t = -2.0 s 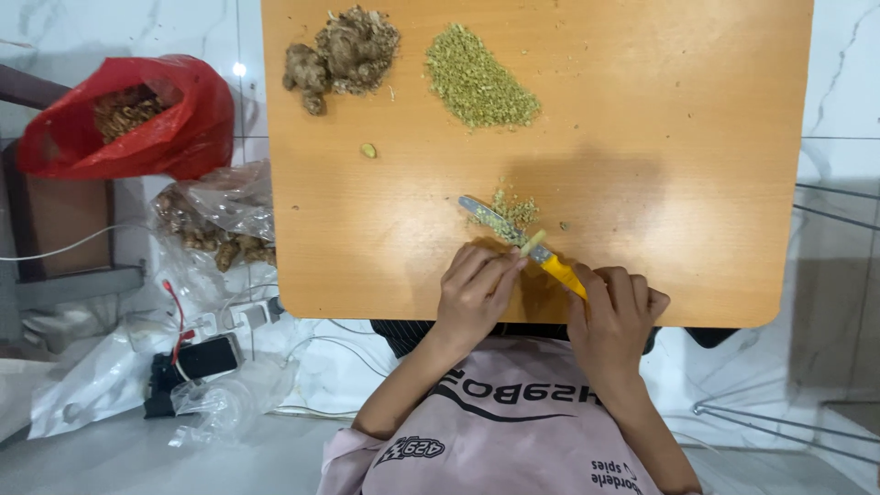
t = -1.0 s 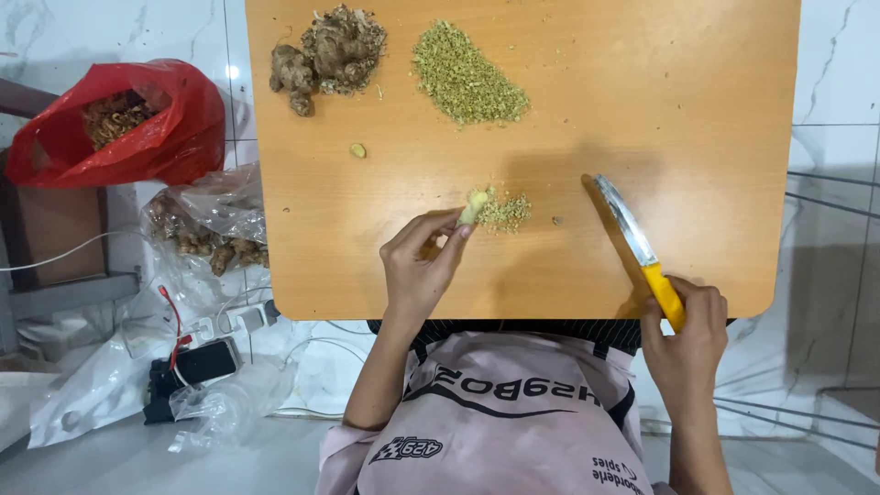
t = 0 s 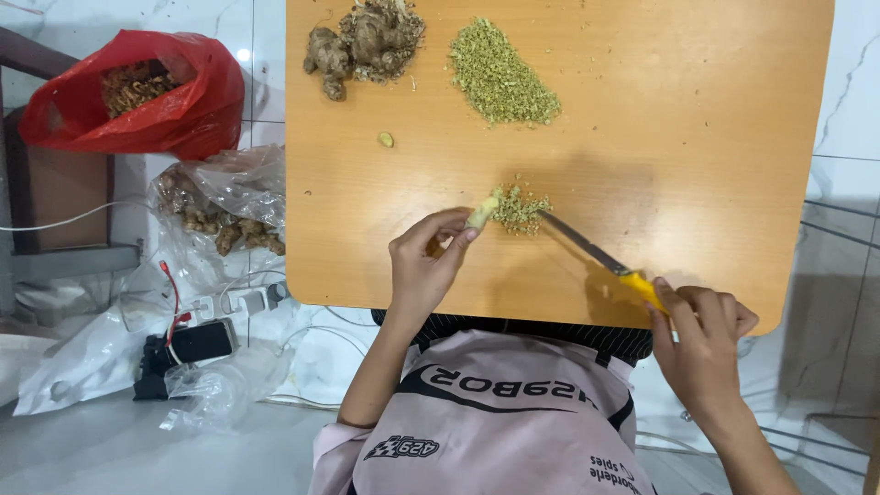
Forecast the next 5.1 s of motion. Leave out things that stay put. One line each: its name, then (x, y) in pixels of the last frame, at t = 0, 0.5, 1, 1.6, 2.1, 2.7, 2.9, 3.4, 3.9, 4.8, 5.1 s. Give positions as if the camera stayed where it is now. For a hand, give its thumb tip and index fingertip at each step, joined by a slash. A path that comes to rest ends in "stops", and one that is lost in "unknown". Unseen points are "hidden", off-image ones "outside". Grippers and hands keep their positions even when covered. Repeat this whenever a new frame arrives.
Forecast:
yellow-handled knife: (615, 268) (570, 291) (583, 270) (570, 284) (606, 224) (557, 207) (549, 195) (541, 174) (543, 185) (547, 193) (542, 174)
long peeled ginger slice: (483, 213) (499, 217) (505, 229) (520, 238) (434, 215) (393, 207) stops
left hand: (475, 229)/(469, 214) (489, 230)/(483, 216) (496, 242)/(487, 232) (508, 250)/(496, 242) (425, 221)/(426, 215) (452, 230)/(460, 197) (482, 237)/(481, 194) (495, 239)/(476, 187) (503, 243)/(475, 185) (506, 249)/(478, 191) (505, 228)/(474, 171)
right hand: (653, 303)/(657, 284) (595, 338)/(597, 309) (601, 318)/(601, 296) (615, 322)/(595, 318) (624, 257)/(626, 236) (587, 216)/(585, 200) (584, 191)/(582, 187) (586, 165)/(573, 166) (585, 178)/(578, 182) (577, 191)/(574, 184) (575, 177)/(572, 171)

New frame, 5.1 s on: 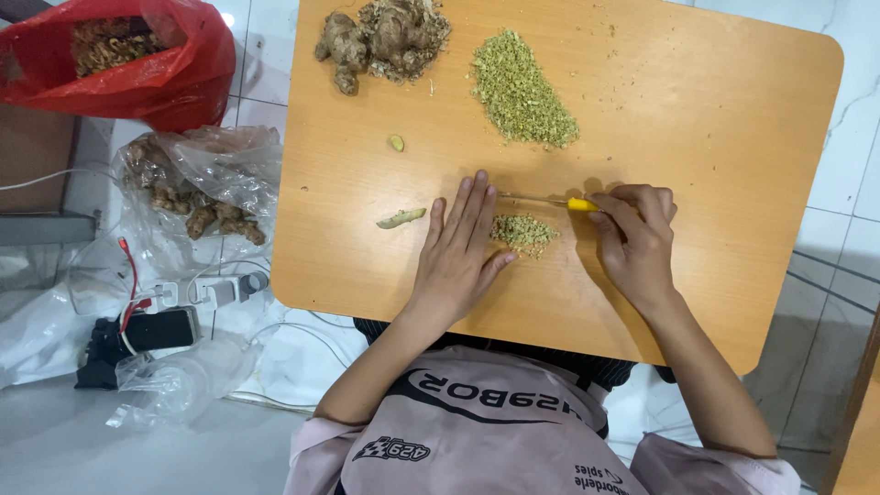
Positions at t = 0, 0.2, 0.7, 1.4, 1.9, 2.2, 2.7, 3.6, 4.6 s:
yellow-handled knife: (560, 202) (559, 205) (556, 213) (557, 204) (556, 210) (554, 221) (556, 230) (569, 224) (572, 224)
left hand: (517, 254)/(493, 192) (518, 253)/(495, 191) (515, 264)/(494, 201) (514, 256)/(493, 191) (513, 261)/(493, 197) (513, 272)/(491, 206) (514, 270)/(495, 206) (518, 276)/(500, 211) (526, 276)/(507, 209)
right hand: (594, 210)/(592, 204) (593, 211)/(589, 204) (591, 220)/(589, 212) (590, 211)/(587, 202) (589, 217)/(586, 209) (588, 226)/(586, 218) (589, 236)/(589, 230) (621, 228)/(605, 233) (624, 228)/(607, 236)

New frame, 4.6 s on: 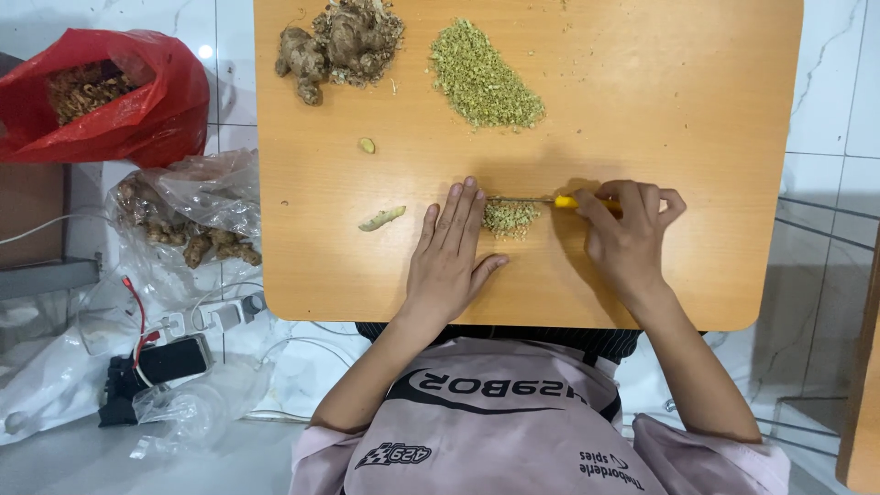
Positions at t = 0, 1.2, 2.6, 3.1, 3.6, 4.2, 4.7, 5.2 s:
yellow-handled knife: (547, 201) (546, 208) (538, 232) (543, 218) (540, 224) (540, 226) stops
right hand: (598, 198)/(583, 207) (588, 210)/(582, 214) (569, 246)/(570, 237) (581, 222)/(578, 222) (576, 230)/(571, 231) (573, 233)/(572, 235) (569, 246)/(569, 246) (571, 243)/(575, 240)

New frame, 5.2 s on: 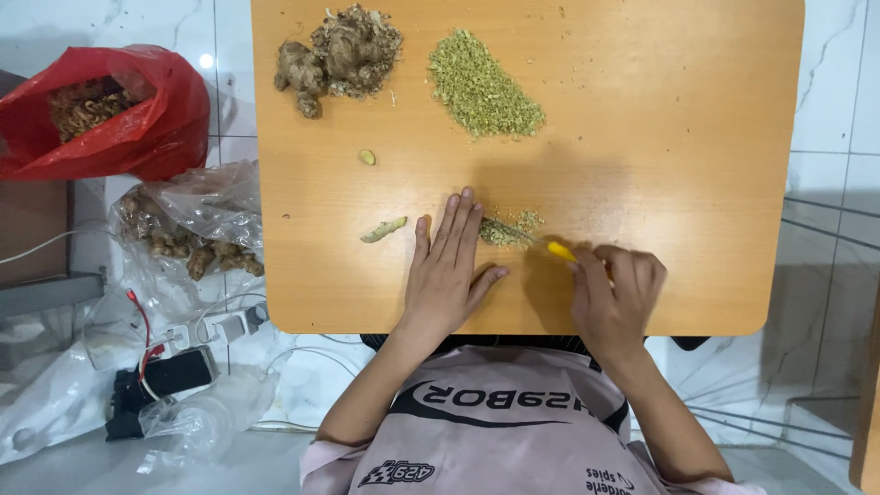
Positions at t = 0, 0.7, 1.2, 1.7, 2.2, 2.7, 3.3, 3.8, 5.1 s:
yellow-handled knife: (540, 243) (536, 247) (540, 242) (545, 231) (546, 219) (524, 258) (522, 252) (517, 270) (524, 249)
left hand: (511, 270)/(480, 208) (509, 270)/(480, 210) (511, 273)/(478, 210) (511, 272)/(478, 209) (510, 269)/(478, 207) (488, 290)/(458, 231) (488, 289)/(458, 227) (481, 288)/(457, 234) (489, 286)/(459, 225)
right hand: (573, 254)/(577, 250) (561, 257)/(567, 253) (565, 252)/(571, 244) (577, 241)/(583, 232) (591, 216)/(585, 222) (558, 261)/(555, 263) (557, 256)/(550, 261) (546, 280)/(549, 275) (554, 255)/(562, 258)

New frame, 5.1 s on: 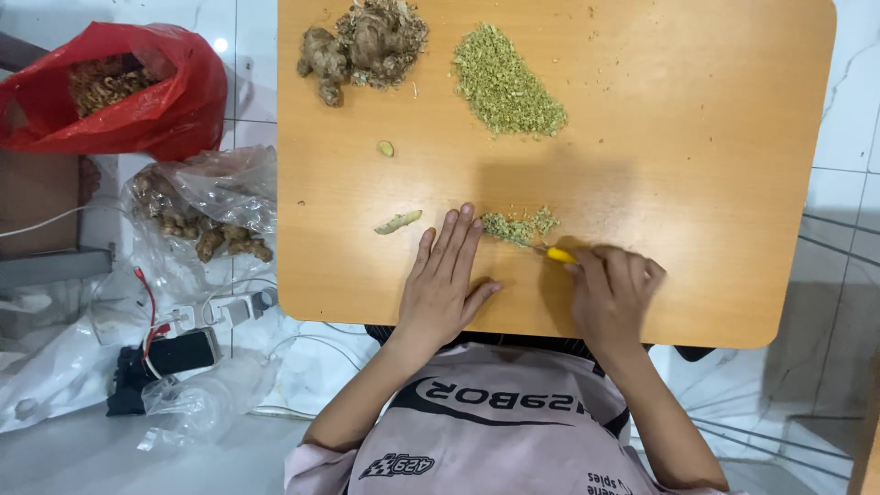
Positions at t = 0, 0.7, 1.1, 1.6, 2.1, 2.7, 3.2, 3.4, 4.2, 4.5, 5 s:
yellow-handled knife: (540, 249) (534, 251) (533, 243) (534, 248) (536, 243) (541, 239) (541, 228) (539, 231) (543, 219) (548, 215) (556, 211)
left hand: (502, 284)/(476, 222) (499, 279)/(469, 219) (501, 277)/(469, 216) (502, 279)/(471, 217) (501, 281)/(472, 218) (503, 284)/(471, 221) (505, 279)/(472, 216) (502, 277)/(472, 217) (502, 275)/(470, 217) (507, 274)/(475, 216) (516, 269)/(482, 210)
right hand: (570, 257)/(578, 260) (563, 256)/(572, 252) (570, 247)/(568, 246) (569, 250)/(572, 251) (570, 243)/(575, 248) (568, 244)/(582, 238) (567, 230)/(580, 226) (580, 228)/(579, 234) (588, 212)/(586, 215) (589, 205)/(591, 208) (603, 197)/(595, 210)

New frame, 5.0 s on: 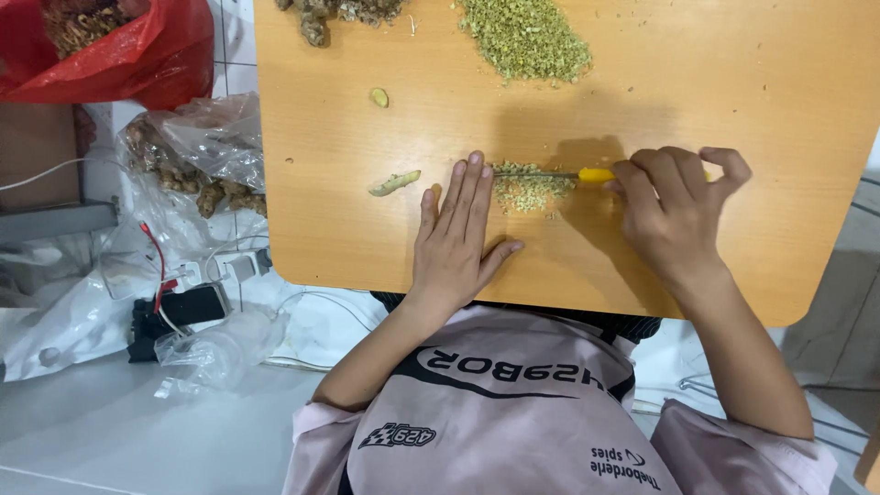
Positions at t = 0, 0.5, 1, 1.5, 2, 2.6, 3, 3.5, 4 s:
yellow-handled knife: (571, 175) (566, 160) (574, 146) (563, 164) (562, 177) (568, 181) (562, 149) (565, 177) (573, 155)
left hand: (523, 238)/(486, 172) (520, 237)/(485, 174) (524, 214)/(490, 145) (517, 230)/(484, 162) (519, 238)/(484, 169) (521, 240)/(488, 170) (515, 217)/(480, 148) (519, 239)/(488, 171) (523, 220)/(492, 150)
right hand: (627, 159)/(617, 175) (612, 136)/(611, 156) (631, 133)/(624, 140) (602, 152)/(608, 158) (607, 173)/(612, 179) (604, 172)/(617, 174) (600, 140)/(609, 144) (602, 167)/(612, 170) (613, 149)/(619, 155)

